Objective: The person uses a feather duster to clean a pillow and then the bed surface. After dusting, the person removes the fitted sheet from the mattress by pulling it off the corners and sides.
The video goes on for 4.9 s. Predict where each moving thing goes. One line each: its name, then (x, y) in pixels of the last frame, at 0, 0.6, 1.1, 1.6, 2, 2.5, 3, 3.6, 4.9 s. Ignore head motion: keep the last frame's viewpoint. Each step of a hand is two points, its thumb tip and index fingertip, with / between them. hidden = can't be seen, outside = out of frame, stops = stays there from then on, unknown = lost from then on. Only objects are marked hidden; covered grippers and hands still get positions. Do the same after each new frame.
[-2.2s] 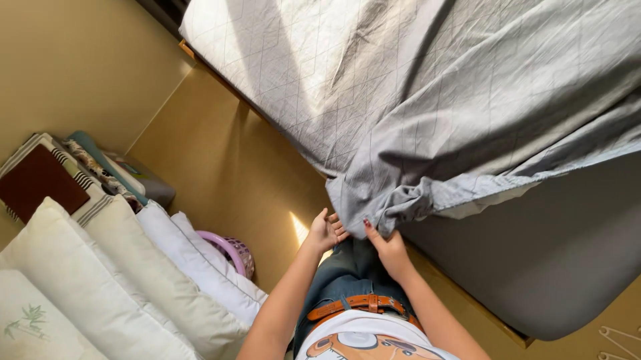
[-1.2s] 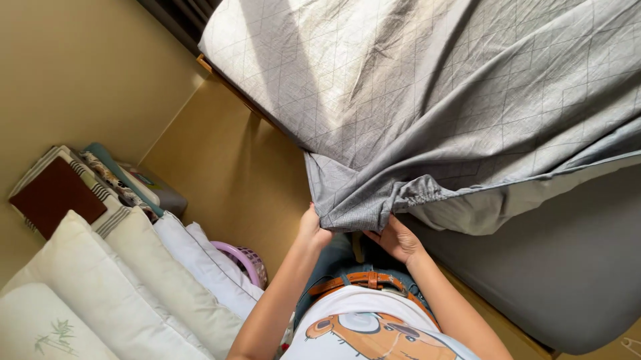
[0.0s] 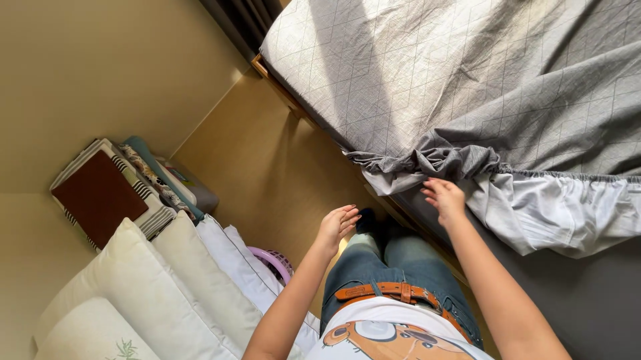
gray diamond-patterned fitted sheet: (471, 110) (479, 92) (494, 75) (478, 66) (469, 40) (488, 38) (500, 68) (438, 32) outside
left hand: (344, 210)/(354, 206) (376, 218)/(383, 214) (348, 180)/(353, 176) (348, 143)/(360, 150) (342, 129)/(359, 136) (333, 125)/(348, 126) (317, 146)/(330, 136) (351, 135)/(361, 135) (297, 121)/(315, 125)
right hand: (435, 176)/(433, 177) (418, 158)/(405, 159) (440, 150)/(419, 147) (394, 155)/(384, 167) (365, 138)/(371, 145) (374, 147)/(383, 152) (432, 176)/(421, 175) (358, 133)/(355, 134) (284, 88)/(294, 97)

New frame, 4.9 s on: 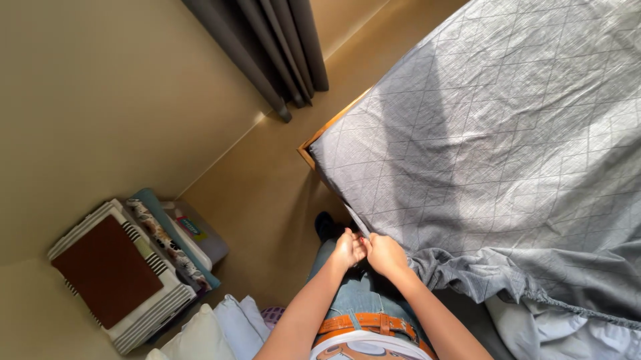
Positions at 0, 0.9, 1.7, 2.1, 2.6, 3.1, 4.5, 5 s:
gray diamond-patterned fitted sheet: (506, 170) (509, 152) (458, 123) (456, 106) (460, 117) (462, 117) (425, 103) (445, 58)
left hand: (350, 229)/(368, 235) (342, 200)/(359, 190) (325, 158)/(336, 164) (322, 136)/(332, 144) (318, 144)/(330, 151) (307, 139)/(327, 149) (322, 155)/(335, 157) (378, 128)/(378, 151)
right hand: (364, 240)/(372, 248) (382, 247)/(395, 254) (325, 194)/(332, 197) (307, 152)/(320, 156) (318, 158)/(327, 164) (327, 164)/(340, 161) (318, 109)/(328, 112) (430, 117)/(430, 126)

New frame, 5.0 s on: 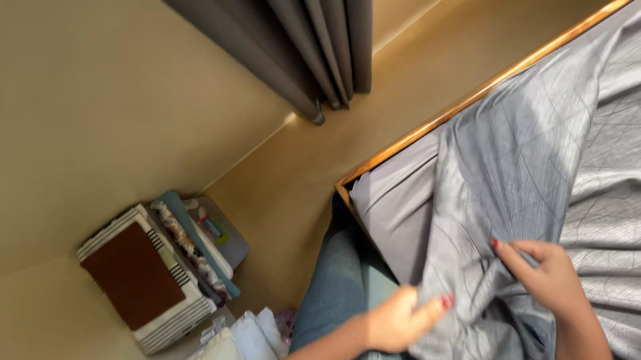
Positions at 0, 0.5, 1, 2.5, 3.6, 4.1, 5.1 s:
gray diamond-patterned fitted sheet: (546, 200) (640, 198) outside outside outside outside outside
left hand: (444, 303)/(437, 318) (446, 276)/(447, 263) (443, 236)/(453, 230) (444, 104)/(447, 119) (428, 101)/(409, 115) (456, 113)/(436, 125) outside
right hand: (506, 255)/(502, 260) (493, 239)/(486, 249) (458, 202)/(441, 204) (389, 196)/(394, 210) (385, 159)/(397, 167) (419, 171)/(422, 180) outside

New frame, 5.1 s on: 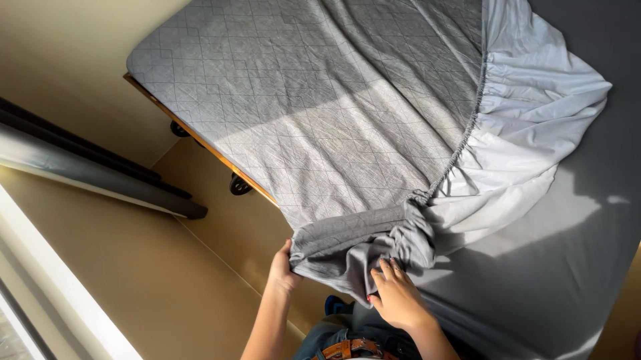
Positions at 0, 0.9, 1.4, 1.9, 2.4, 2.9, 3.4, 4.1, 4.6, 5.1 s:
gray diamond-patterned fitted sheet: (371, 120) (345, 89) (324, 83) (284, 73) (218, 41) (252, 66) (311, 116) (292, 65) (252, 46) (279, 74)
left hand: (291, 239)/(306, 238) (291, 184)/(300, 184) (306, 190)/(299, 194) (255, 147)/(267, 152) (116, 88)/(151, 89) (191, 132)/(212, 127) (206, 181)/(210, 197) (214, 156)/(228, 164) (161, 91)/(178, 107) (169, 116)/(182, 124)
right hand: (373, 296)/(378, 267) (307, 250)/(312, 243) (272, 216)/(280, 206) (235, 183)/(240, 176) (182, 97)/(186, 94) (283, 100)/(305, 102) (314, 240)/(319, 256) (198, 184)/(208, 193) (181, 135)/(190, 144) (215, 139)/(215, 154)

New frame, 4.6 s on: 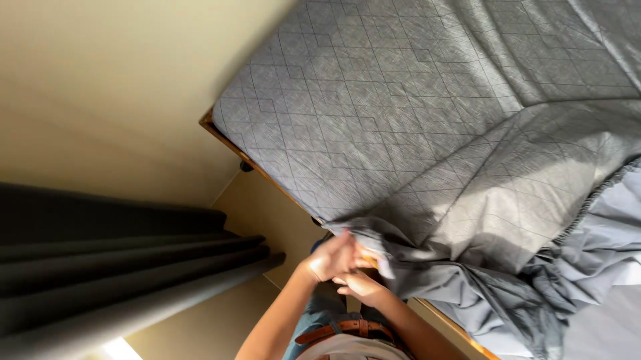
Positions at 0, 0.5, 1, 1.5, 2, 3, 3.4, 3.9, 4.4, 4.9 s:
gray diamond-patterned fitted sheet: (456, 155) (437, 152) (444, 137) (419, 145) (395, 144) (354, 114) (324, 124) (333, 109) (352, 97) (372, 102)
left hand: (346, 232)/(371, 255) (330, 241)/(344, 248) (314, 238)/(325, 246) (317, 221)/(322, 229) (274, 188)/(284, 200) (220, 157)/(226, 171) (272, 212)/(270, 211) (291, 226)/(291, 229) (269, 207)/(276, 211) (208, 159)/(215, 161)
right hand: (340, 258)/(336, 254) (353, 234)/(344, 244) (335, 240)/(331, 244) (300, 241)/(307, 247) (254, 234)/(269, 231) (293, 231)/(306, 239) (247, 210)/(252, 202) (269, 206)/(280, 204) (288, 195)/(296, 205) (288, 208)/(295, 215)

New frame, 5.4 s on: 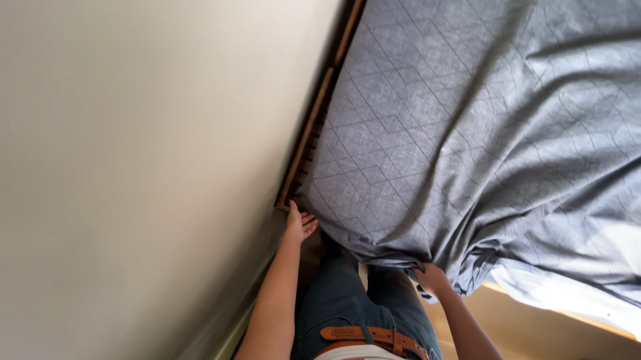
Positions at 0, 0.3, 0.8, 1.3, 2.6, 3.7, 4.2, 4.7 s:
gray diamond-patterned fitted sheet: (476, 145) (478, 141) (486, 141) (470, 142) (434, 165) (481, 153) (489, 142) (473, 134)
left hand: (291, 200)/(309, 211) (302, 193)/(316, 212) (303, 205)/(305, 209) (295, 199)/(308, 206) (297, 200)/(299, 209) (311, 207)/(317, 216) (314, 205)/(320, 219) (316, 207)/(321, 219)
right hand: (414, 267)/(418, 273) (409, 269)/(414, 270) (404, 278)/(412, 274) (376, 269)/(383, 270) (416, 302)/(428, 314) (428, 302)/(424, 301) (368, 262)/(368, 261) (401, 272)/(396, 275)

